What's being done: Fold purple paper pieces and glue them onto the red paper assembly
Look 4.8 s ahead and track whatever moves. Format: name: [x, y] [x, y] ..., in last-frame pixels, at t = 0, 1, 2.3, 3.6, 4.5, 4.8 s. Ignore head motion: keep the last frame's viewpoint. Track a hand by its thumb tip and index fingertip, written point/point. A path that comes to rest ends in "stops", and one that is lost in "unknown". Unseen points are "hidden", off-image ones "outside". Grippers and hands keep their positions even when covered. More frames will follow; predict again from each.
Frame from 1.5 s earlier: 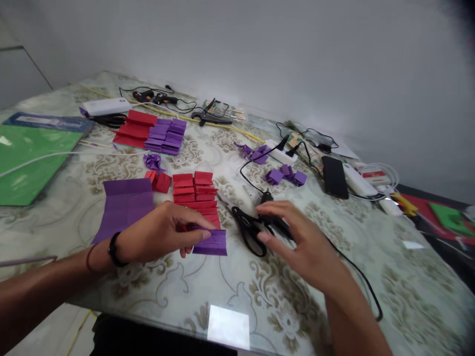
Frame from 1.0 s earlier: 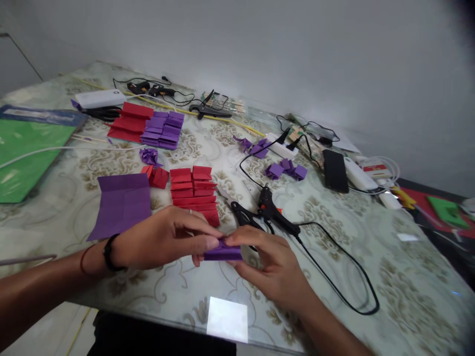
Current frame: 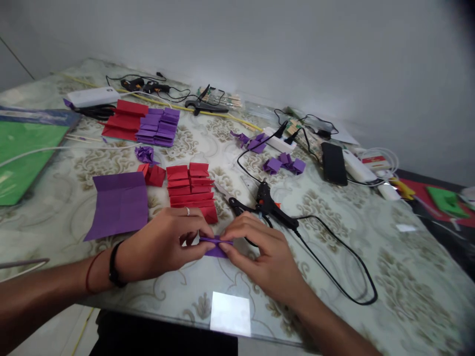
small folded purple paper piece: [215, 246] [217, 242] [216, 244] [214, 251] [210, 252] [207, 216]
left hand: [212, 241]/[214, 243] [211, 237]/[211, 244] [209, 238]/[207, 245] [211, 245]/[212, 258] [201, 249]/[200, 257] [200, 219]/[199, 225]
right hand: [221, 241]/[221, 245] [222, 239]/[220, 242] [227, 235]/[224, 239] [219, 249]/[221, 257] [220, 245]/[219, 247] [280, 203]/[281, 196]

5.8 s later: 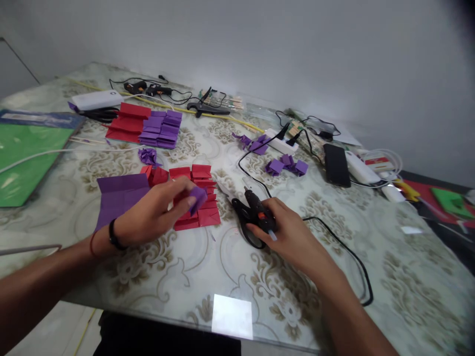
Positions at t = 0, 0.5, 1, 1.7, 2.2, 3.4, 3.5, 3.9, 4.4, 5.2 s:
small folded purple paper piece: [196, 199] [204, 237] [180, 178] [193, 192] [192, 193] [194, 199] stops
black hot glue gun with orange switch: [259, 210] [281, 197] [227, 222] [224, 221] [224, 222] [227, 235] [228, 236] [233, 236] [242, 233] [253, 227]
black-handled scissors: [243, 216] [263, 206] [261, 202] stops
left hand: [194, 199]/[193, 206] [197, 232]/[209, 229] [182, 174]/[178, 184] [189, 189]/[187, 193] [189, 190]/[187, 194] [195, 196]/[188, 201] stops
right hand: [252, 222]/[259, 218] [273, 201]/[282, 203] [227, 226]/[247, 235] [220, 226]/[234, 232] [223, 226]/[241, 234] [233, 241]/[238, 242] [232, 241]/[239, 243] [234, 238]/[244, 243] [242, 233]/[257, 242] [247, 227]/[259, 237]

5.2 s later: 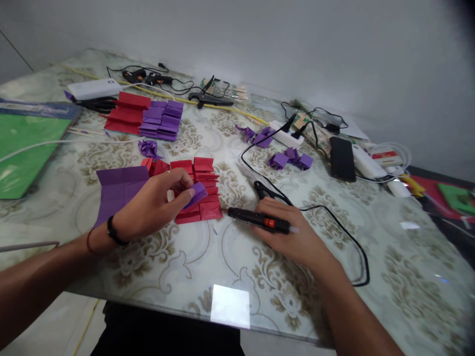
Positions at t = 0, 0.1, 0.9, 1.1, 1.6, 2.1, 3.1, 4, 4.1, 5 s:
black hot glue gun with orange switch: [259, 220] [259, 218] [241, 214] [241, 214] [255, 212] [259, 215] [251, 224] [251, 218] [252, 217] [255, 214]
right hand: [249, 220]/[261, 230] [245, 219]/[256, 227] [228, 218]/[241, 226] [230, 218]/[243, 226] [243, 217]/[262, 225] [246, 219]/[261, 228] [242, 228]/[257, 236] [240, 221]/[256, 230] [238, 220]/[252, 228] [244, 219]/[262, 228]

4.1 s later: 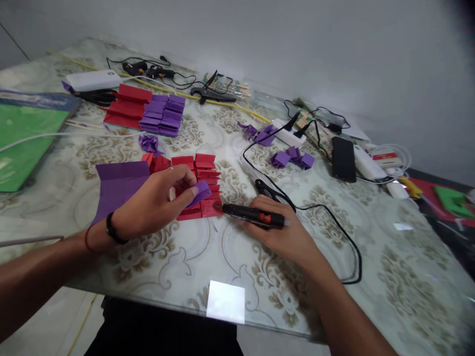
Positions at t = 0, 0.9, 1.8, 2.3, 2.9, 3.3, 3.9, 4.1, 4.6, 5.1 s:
small folded purple paper piece: [200, 191] [199, 192] [200, 192] [200, 192] [200, 192] [200, 195] [207, 200] [213, 203] [226, 202] [222, 187]
black hot glue gun with orange switch: [254, 215] [257, 212] [244, 215] [257, 216] [260, 217] [261, 217] [290, 187] [303, 186] [297, 195] [297, 195]
left hand: [198, 189]/[194, 193] [198, 189]/[195, 193] [199, 189]/[195, 193] [198, 189]/[194, 193] [198, 189]/[194, 193] [198, 191]/[195, 194] [201, 195]/[201, 199] [205, 198]/[206, 200] [224, 199]/[223, 202] [221, 183]/[215, 191]
right hand: [239, 217]/[253, 226] [245, 216]/[262, 225] [234, 219]/[250, 228] [248, 221]/[264, 230] [251, 221]/[263, 229] [248, 220]/[262, 229] [276, 197]/[286, 195] [296, 199]/[300, 190] [234, 203]/[232, 199] [226, 184]/[226, 193]

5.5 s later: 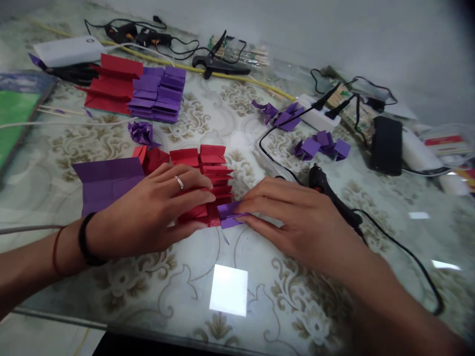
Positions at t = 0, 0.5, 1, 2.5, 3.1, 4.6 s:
small folded purple paper piece: [230, 215] [219, 216] [218, 216] [223, 216] [223, 215] [215, 212]
left hand: [201, 219]/[212, 206] [195, 220]/[210, 211] [194, 220]/[208, 213] [203, 230]/[214, 230] [204, 228]/[217, 229] [165, 235]/[188, 224]
right hand: [240, 213]/[236, 221] [226, 216]/[222, 220] [226, 215]/[220, 220] [231, 213]/[229, 216] [230, 214]/[229, 216] [229, 209]/[221, 210]

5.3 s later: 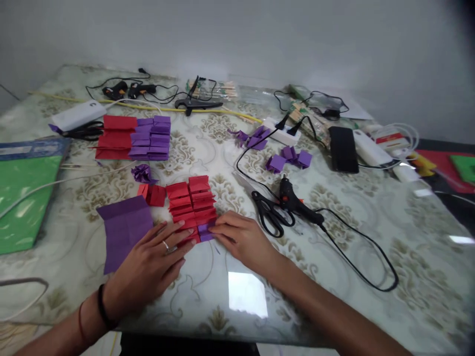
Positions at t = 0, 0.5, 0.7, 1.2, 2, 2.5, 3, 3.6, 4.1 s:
small folded purple paper piece: [206, 231] [205, 234] [205, 233] [206, 230] [211, 231] [209, 230] [206, 234] [209, 259] [201, 267]
left hand: [180, 255]/[197, 244] [179, 257]/[195, 248] [184, 257]/[195, 248] [203, 234]/[201, 231] [201, 229]/[208, 227] [193, 216]/[196, 190] [188, 222]/[187, 215] [176, 233]/[178, 236] [196, 250]/[197, 238]
right hand: [211, 231]/[208, 234] [210, 231]/[207, 237] [210, 233]/[206, 231] [212, 232]/[211, 229] [212, 233]/[211, 226] [218, 227]/[214, 217] [208, 236]/[204, 233] [216, 264]/[210, 265] [208, 272]/[204, 272]

